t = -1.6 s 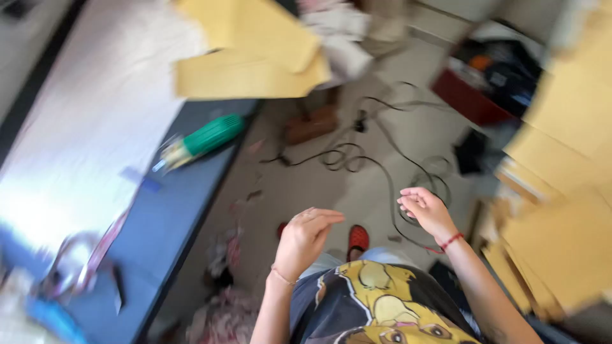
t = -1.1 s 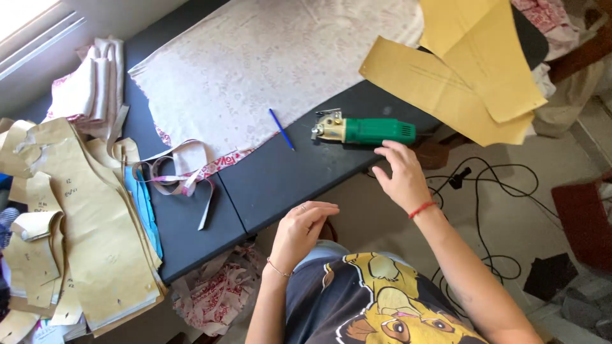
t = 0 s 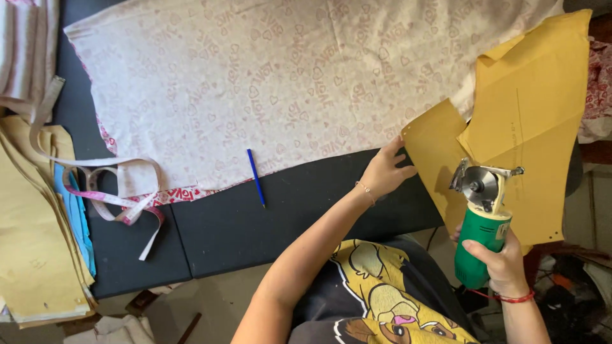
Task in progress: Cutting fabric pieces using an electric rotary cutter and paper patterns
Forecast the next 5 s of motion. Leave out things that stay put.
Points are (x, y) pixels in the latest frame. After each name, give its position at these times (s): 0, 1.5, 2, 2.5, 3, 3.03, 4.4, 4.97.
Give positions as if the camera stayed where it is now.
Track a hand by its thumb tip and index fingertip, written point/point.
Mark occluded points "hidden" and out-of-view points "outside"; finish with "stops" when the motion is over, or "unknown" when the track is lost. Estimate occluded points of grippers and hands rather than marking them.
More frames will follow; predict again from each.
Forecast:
green electric rotary cutter: (482, 224) (407, 149) (396, 107) (426, 60) (404, 44) (400, 43) (290, 60) (291, 34)
narrow yellow paper pattern: (442, 158) (459, 168) stops
left hand: (418, 166)/(407, 134) (367, 159)/(374, 148) (368, 160)/(372, 150) (340, 135)/(348, 127) (313, 128)/(321, 114) (314, 128)/(321, 114) (231, 100)/(235, 101) (183, 185)/(171, 168)
right hand: (464, 241)/(465, 228) (390, 156)/(406, 147) (381, 114)/(392, 106) (429, 78)/(423, 61) (418, 62)/(404, 45) (415, 62)/(401, 46) (297, 79)/(299, 63) (307, 42)/(291, 32)

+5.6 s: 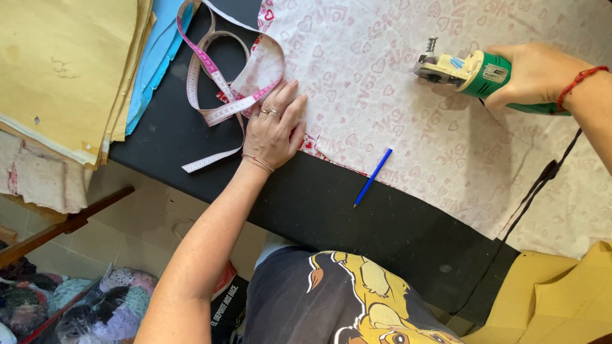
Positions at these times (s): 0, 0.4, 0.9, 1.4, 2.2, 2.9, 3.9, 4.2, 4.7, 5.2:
green electric rotary cutter: (483, 76) (439, 65) (382, 36) (320, 3) (461, 143) (558, 271) (546, 249) (542, 246) (520, 232) (486, 216)
blue pencil: (373, 178) (373, 178) (373, 178) (373, 178) (373, 178) (390, 174) (385, 227) stops
pink and white measuring tape: (225, 86) (225, 86) (225, 86) (225, 86) (162, 70) (167, 87) stops
roll of adhesive tape: (223, 57) (223, 57) (223, 57) (223, 57) (183, 37) (204, 60) stops
left hand: (302, 121)/(304, 96) (300, 120)/(303, 95) (297, 117)/(301, 92) (294, 115)/(297, 90) (226, 72)/(212, 45) (390, 201)/(391, 192) (477, 263)/(500, 245) (477, 263)/(503, 245) (473, 268)/(497, 246) (459, 271)/(488, 243)
right hand: (491, 108)/(479, 74) (447, 95)/(438, 69) (390, 69)/(389, 51) (325, 38)/(331, 14) (453, 176)/(465, 125) (562, 300)/(556, 265) (552, 279)/(547, 244) (544, 274)/(539, 240) (525, 262)/(517, 225) (492, 247)/(487, 211)

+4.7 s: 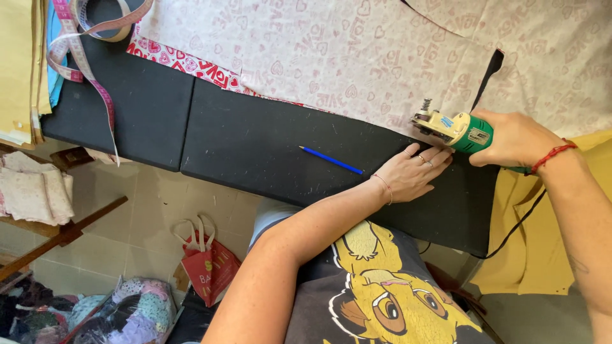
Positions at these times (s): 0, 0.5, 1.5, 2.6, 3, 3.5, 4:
green electric rotary cutter: (467, 133) (424, 120) (375, 107) (280, 66) (243, 49) (195, 31) (187, 30)
pink and white measuring tape: (76, 55) (76, 55) (76, 55) (76, 55) (76, 55) (76, 55) (70, 14)
roll of adhesive tape: (105, 16) (105, 16) (105, 16) (105, 16) (105, 16) (105, 16) outside
left hand: (434, 189)/(451, 158) (423, 197)/(445, 159) (289, 113)/(300, 105) (281, 110)/(291, 105) (292, 116)/(302, 102) (241, 138)/(250, 138) (68, 7)/outside
right hand: (475, 162)/(464, 128) (434, 150)/(427, 117) (382, 137)/(381, 101) (286, 95)/(294, 74) (250, 79)/(258, 55) (201, 62)/(211, 37) (183, 64)/(201, 36)

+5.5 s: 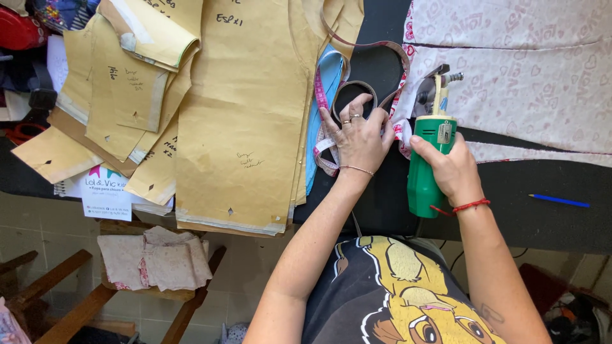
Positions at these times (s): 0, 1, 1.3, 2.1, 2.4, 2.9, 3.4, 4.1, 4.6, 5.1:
green electric rotary cutter: (433, 141) (562, 182) outside (585, 228) (600, 210) outside outside outside outside outside
pink and white measuring tape: (330, 119) (418, 80) stops
thin strip of printed fabric: (497, 153) (484, 163) (490, 153) (267, 287) hidden hidden hidden hidden hidden hidden
small cut panel of printed fabric: (535, 97) (535, 97) (535, 97) (535, 97) (535, 97) (570, 102) (455, 127) (433, 123) stops
left hand: (388, 123)/(381, 125) (392, 170)/(397, 174) (521, 162)/(522, 141) (245, 294)/(242, 290) (269, 278)/(253, 278) (441, 98)/(418, 92) (469, 172)/(441, 123) outside outside outside
right hand: (410, 139)/(435, 140) (539, 202)/(543, 181) outside (568, 209)/(553, 206) (596, 204)/(581, 202) outside outside outside outside outside

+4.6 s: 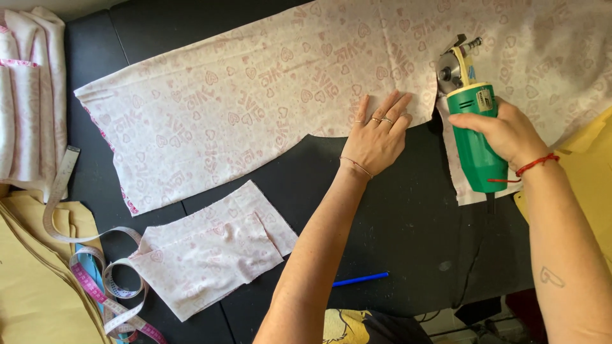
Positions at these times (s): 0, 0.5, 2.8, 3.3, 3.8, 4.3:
green electric rotary cutter: (472, 117) (466, 67) hidden hidden (483, 40) (484, 37)
left hand: (401, 123)/(404, 122) (401, 123)/(405, 120) (417, 133)/(427, 99) (416, 130)/(430, 95) (417, 131)/(430, 97) (416, 125)/(428, 95)
right hand: (452, 118)/(461, 121) (446, 69)/(456, 77) unknown

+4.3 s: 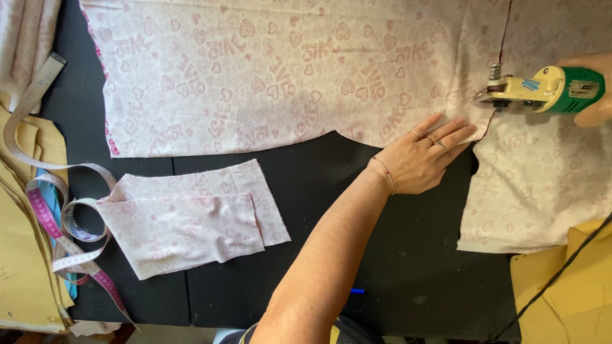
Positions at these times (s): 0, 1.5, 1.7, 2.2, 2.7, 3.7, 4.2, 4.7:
green electric rotary cutter: (545, 90) (515, 92) (512, 93) (507, 93) (496, 94) (540, 94) hidden hidden
right hand: (556, 123)/(533, 71) (545, 124)/(520, 80) (544, 121)/(520, 87) (536, 123)/(508, 81) (528, 124)/(501, 79) (559, 128)/(539, 81) unknown

